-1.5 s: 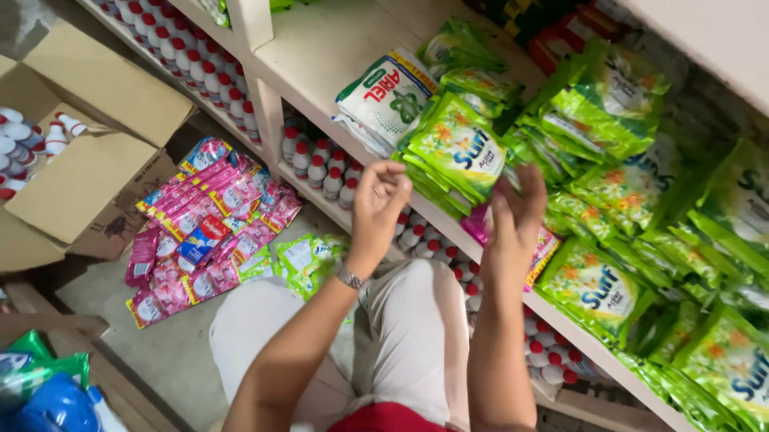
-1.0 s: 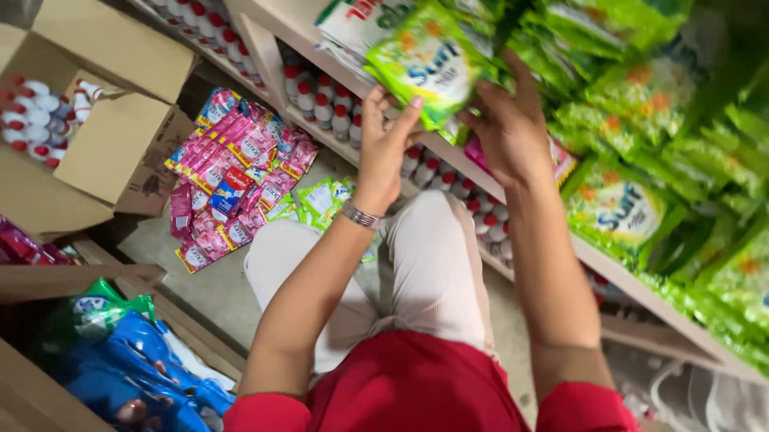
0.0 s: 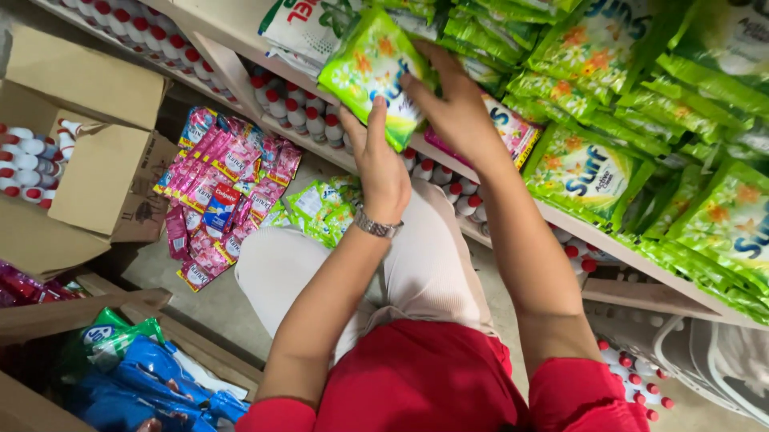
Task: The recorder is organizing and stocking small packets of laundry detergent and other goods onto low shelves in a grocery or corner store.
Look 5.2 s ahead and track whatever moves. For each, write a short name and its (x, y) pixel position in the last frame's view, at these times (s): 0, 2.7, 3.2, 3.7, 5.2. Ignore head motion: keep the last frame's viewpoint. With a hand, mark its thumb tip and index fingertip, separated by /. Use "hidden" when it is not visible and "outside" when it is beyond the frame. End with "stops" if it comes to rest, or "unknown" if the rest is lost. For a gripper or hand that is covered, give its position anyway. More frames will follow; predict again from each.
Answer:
thick stack of green Surf sachets: hidden (382, 68) (382, 68) hidden (398, 136)
right hand: (406, 80)/(421, 41) (655, 27)/(663, 12) (646, 32)/(649, 20) (489, 99)/(492, 68) (486, 143)/(470, 85)

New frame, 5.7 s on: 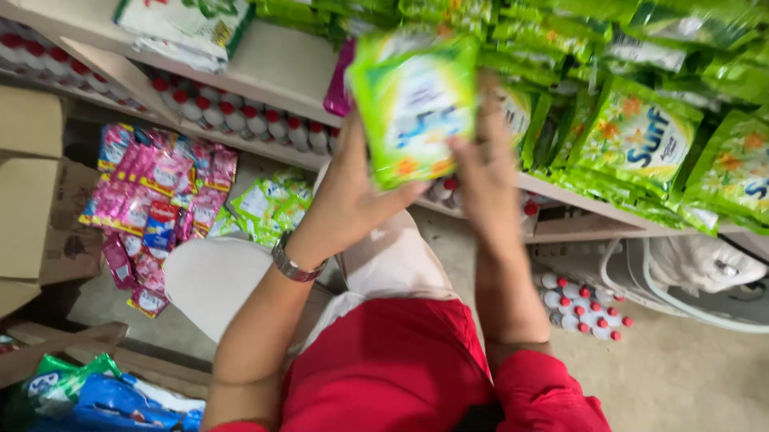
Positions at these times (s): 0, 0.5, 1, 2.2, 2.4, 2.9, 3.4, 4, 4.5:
thick stack of green Surf sachets: (415, 108) (569, 18) outside outside outside stops
small stack of green Surf sachets: (517, 118) (517, 118) (517, 118) (517, 118) (517, 118) (517, 118) (452, 127) (443, 158) (503, 189)
left hand: (420, 185)/(377, 89) (543, 14)/(497, 16) outside outside (524, 5)/outside (444, 198)/(442, 169) (428, 161)/(442, 161) (439, 171)/(438, 155) (491, 239)/(480, 152)
right hand: (450, 139)/(489, 79) (632, 18)/outside outside outside (683, 52)/(696, 22) (466, 170)/(517, 138) (469, 193)/(488, 162) (452, 215)/(481, 197) (506, 230)/(516, 196)

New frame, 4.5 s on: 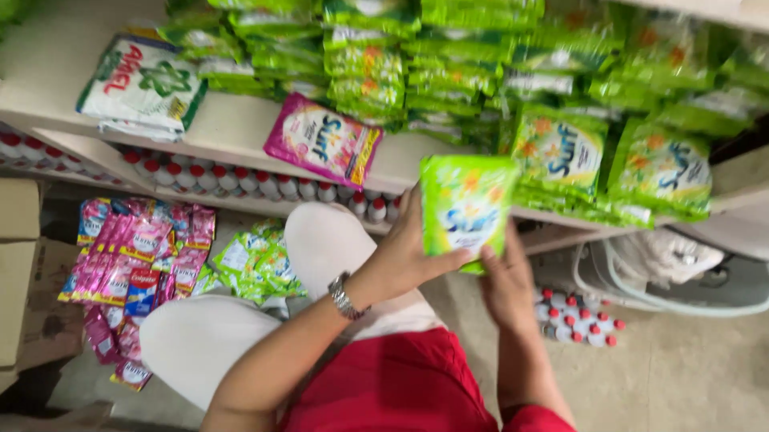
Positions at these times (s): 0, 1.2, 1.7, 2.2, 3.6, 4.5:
small stack of green Surf sachets: (466, 210) hidden hidden hidden (611, 22) (611, 22)
pink Surf sachet stack: (324, 142) (324, 142) (324, 142) (324, 142) (304, 142) (416, 143)
right hand: (485, 244)/(489, 211) (665, 19)/(670, 10) (714, 18)/(715, 13) (693, 5)/(685, 16) (342, 194)/(342, 149) (445, 192)/(436, 172)

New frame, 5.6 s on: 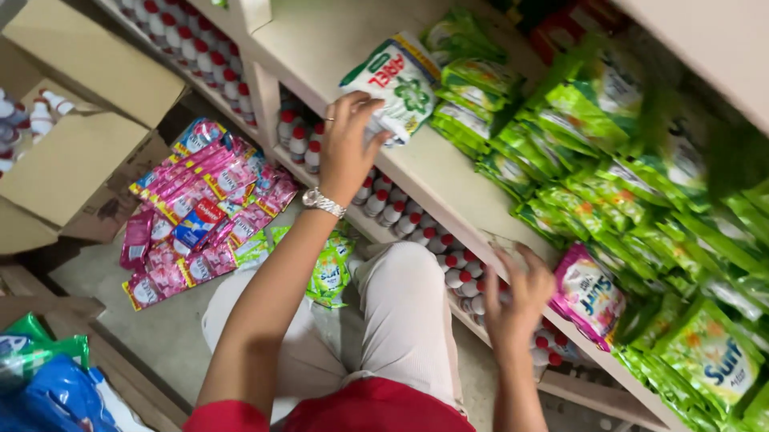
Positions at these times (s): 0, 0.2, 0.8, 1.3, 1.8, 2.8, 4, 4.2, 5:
white Ariel sachet stack: (394, 86) (404, 87) (402, 90) (431, 173) (497, 230) (459, 210) (340, 114) (337, 115) (340, 137)
left hand: (387, 137)/(380, 104) (382, 147)/(377, 114) (360, 125)/(345, 97) (388, 169)/(375, 129) (455, 242)/(457, 214) (411, 220)/(409, 198) (317, 137)/(285, 117) (326, 149)/(296, 138) (324, 149)/(309, 118)
right hand: (492, 271)/(502, 253) (426, 225)/(428, 204) (381, 154)/(398, 107) (448, 233)/(463, 188) (494, 291)/(524, 266) (456, 267)/(472, 239) (381, 180)/(386, 134) (390, 180)/(408, 136) (392, 189)/(404, 154)

